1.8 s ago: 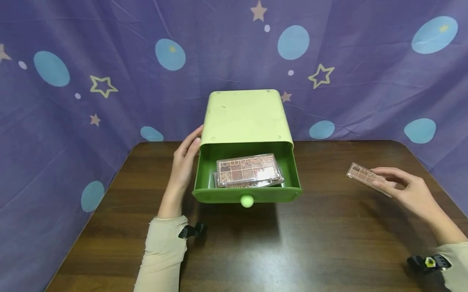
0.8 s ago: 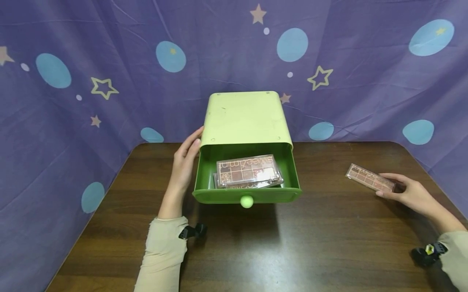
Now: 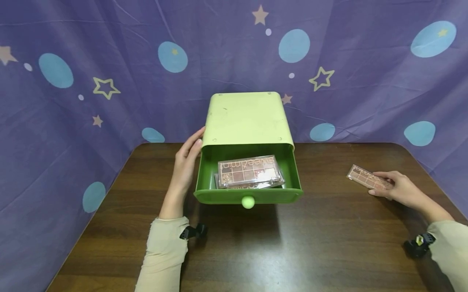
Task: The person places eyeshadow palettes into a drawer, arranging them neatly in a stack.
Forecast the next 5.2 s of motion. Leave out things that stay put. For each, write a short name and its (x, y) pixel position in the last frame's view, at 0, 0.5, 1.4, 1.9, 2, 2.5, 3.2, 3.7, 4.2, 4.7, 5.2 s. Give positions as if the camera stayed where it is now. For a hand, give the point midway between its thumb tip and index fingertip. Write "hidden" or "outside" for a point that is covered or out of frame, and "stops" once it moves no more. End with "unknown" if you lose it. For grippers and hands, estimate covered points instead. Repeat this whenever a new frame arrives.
clear eyeshadow palette with brown shades: (371, 181) (368, 183) (356, 180) (349, 177) (348, 177) (339, 176) (325, 174) (305, 171) (276, 169) (263, 169) (255, 166)
right hand: (366, 183) (365, 183) (352, 181) (347, 181) (346, 181) (339, 181) (323, 178) (303, 176) (274, 175) (259, 171) (252, 170)

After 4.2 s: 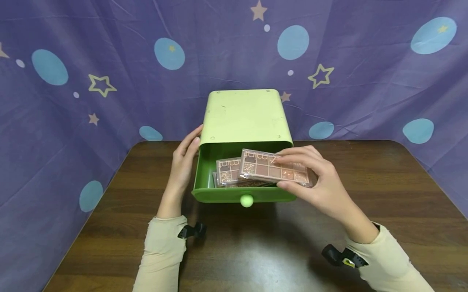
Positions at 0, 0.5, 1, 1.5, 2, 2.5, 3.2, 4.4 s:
clear eyeshadow palette with brown shades: (275, 168) (261, 167) (254, 165) stops
right hand: (273, 174) (258, 170) (251, 168) (250, 169) (265, 162) (274, 191) (255, 209) (240, 202)

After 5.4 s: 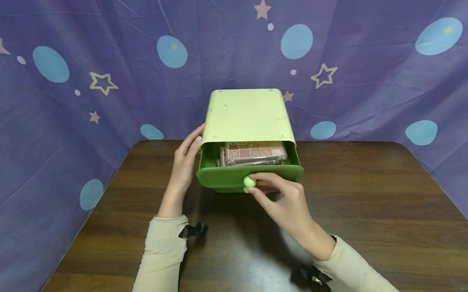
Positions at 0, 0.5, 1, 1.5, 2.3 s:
green plastic drawer with round knob: (249, 172) (249, 162) (249, 155) (248, 151) (247, 148)
right hand: (244, 184) (243, 174) (242, 166) (241, 161) (241, 157)

